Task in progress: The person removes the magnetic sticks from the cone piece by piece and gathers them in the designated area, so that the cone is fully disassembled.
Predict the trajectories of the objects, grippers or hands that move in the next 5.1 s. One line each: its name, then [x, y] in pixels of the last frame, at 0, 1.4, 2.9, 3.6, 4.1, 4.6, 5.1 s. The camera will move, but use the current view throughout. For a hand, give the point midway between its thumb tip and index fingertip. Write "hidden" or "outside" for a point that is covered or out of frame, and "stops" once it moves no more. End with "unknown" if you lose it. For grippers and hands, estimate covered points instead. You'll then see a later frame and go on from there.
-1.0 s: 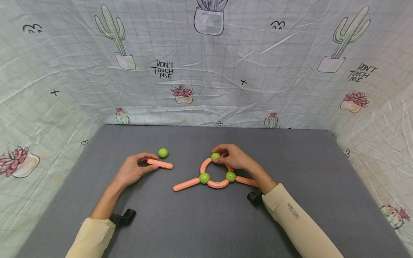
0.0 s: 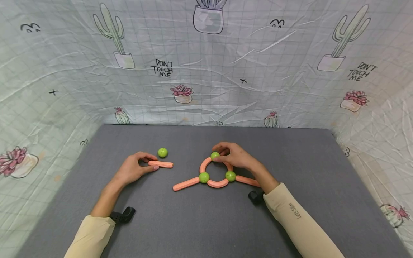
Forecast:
straight orange magnetic stick: [186, 183] [186, 183] [187, 183] [187, 181] [186, 180] [183, 180] [170, 173]
left hand: [155, 164] [186, 180] [189, 183] [190, 182] [189, 182] [184, 181] [172, 175]
right hand: [212, 156] [203, 171] [199, 180] stops

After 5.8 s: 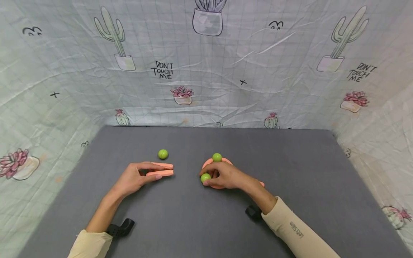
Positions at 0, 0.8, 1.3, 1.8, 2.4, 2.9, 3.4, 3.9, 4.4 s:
left hand: [162, 172] [157, 175] [157, 174] [166, 169] [186, 168] [205, 171] [219, 175] [228, 177] [233, 178]
right hand: [201, 180] [201, 180] [201, 180] [209, 172] [226, 165] [239, 170] [246, 176] [246, 183] [249, 183]

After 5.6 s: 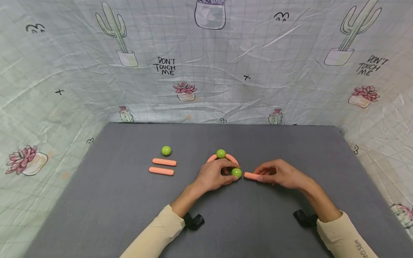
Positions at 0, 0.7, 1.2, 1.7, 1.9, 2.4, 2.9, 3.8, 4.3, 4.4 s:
straight orange magnetic stick: [257, 177] [264, 163] [273, 158] [277, 155] [279, 154] stops
green magnetic ball: [221, 154] [221, 154] [221, 154] [221, 154] [221, 154] [221, 154] [228, 153] stops
green magnetic ball: [236, 173] [236, 173] [236, 173] [236, 173] [236, 173] [236, 173] [233, 177] [223, 175] stops
curved orange magnetic stick: [233, 159] [233, 159] [233, 159] [233, 159] [233, 159] [233, 159] [237, 164] [233, 166] stops
curved orange magnetic stick: [211, 158] [211, 158] [211, 158] [211, 158] [211, 158] [211, 158] [217, 154] stops
left hand: [237, 174] [236, 174] [237, 173] [236, 174] [237, 174] [237, 175] [232, 176] [223, 175] [222, 179] [223, 179]
right hand: [255, 178] [265, 164] [273, 159] [278, 155] [279, 154] [280, 153] [279, 148] [252, 158] [238, 169] [236, 170]

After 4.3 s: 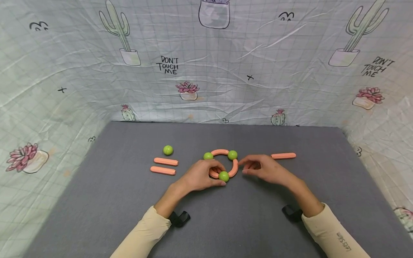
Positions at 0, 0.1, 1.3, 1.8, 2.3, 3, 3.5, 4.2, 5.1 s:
green magnetic ball: [232, 155] [233, 155] [235, 159] [233, 159] [230, 158] [228, 158] [227, 158] [223, 160] [223, 162]
green magnetic ball: [208, 156] [208, 156] [210, 155] [208, 157] [206, 165] [209, 170] [209, 175] [205, 178] [204, 180]
green magnetic ball: [223, 176] [223, 176] [222, 178] [219, 180] [217, 189] [220, 198] [220, 198] [220, 201] [220, 205]
curved orange magnetic stick: [234, 168] [234, 168] [235, 173] [240, 171] [242, 166] [242, 162] [241, 161] [238, 161] [238, 167]
curved orange magnetic stick: [220, 152] [220, 152] [223, 153] [220, 154] [217, 157] [219, 158] [215, 161] [213, 162] [213, 165]
curved orange magnetic stick: [213, 174] [213, 174] [212, 173] [209, 175] [206, 183] [208, 189] [207, 190] [206, 194] [205, 198]
left hand: [224, 179] [224, 180] [222, 180] [220, 183] [219, 191] [223, 173] [223, 161] [224, 161] [224, 164]
right hand: [240, 170] [238, 171] [231, 178] [235, 178] [239, 172] [239, 163] [238, 163] [234, 162] [232, 164]

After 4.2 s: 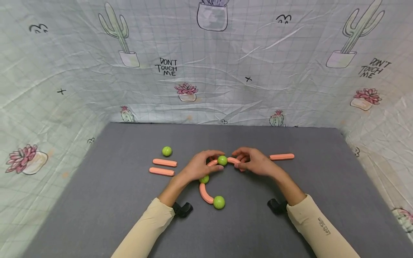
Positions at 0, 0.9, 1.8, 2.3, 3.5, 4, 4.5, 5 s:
curved orange magnetic stick: [236, 162] [237, 168] [249, 165] [258, 165] [290, 169] [296, 172] stops
right hand: [233, 163] [231, 164] [243, 165] [253, 168] [285, 170] [292, 173] [291, 173] [289, 165]

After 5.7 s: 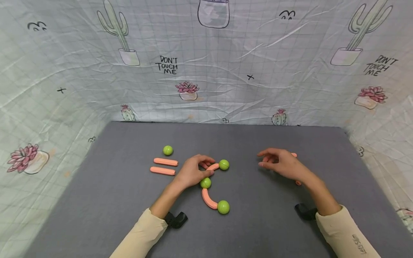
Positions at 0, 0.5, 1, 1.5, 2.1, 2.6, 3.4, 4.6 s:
green magnetic ball: [224, 165] [224, 164] [224, 165] [224, 166] [222, 165] [221, 158] [209, 152] [186, 152]
green magnetic ball: [205, 183] [207, 184] [207, 185] [210, 187] [214, 191] [218, 191] stops
green magnetic ball: [223, 207] [227, 207] [227, 207] [233, 208] [240, 207] [246, 204] stops
curved orange magnetic stick: [212, 168] [212, 169] [211, 170] [211, 174] [211, 177] stops
curved orange magnetic stick: [208, 200] [211, 201] [210, 202] [215, 204] [223, 207] [228, 206] stops
left hand: [213, 168] [214, 168] [212, 176] [214, 183] [216, 187] stops
right hand: [259, 162] [241, 163] [230, 163] [221, 167] [219, 166] [219, 161] [207, 154] [185, 152]

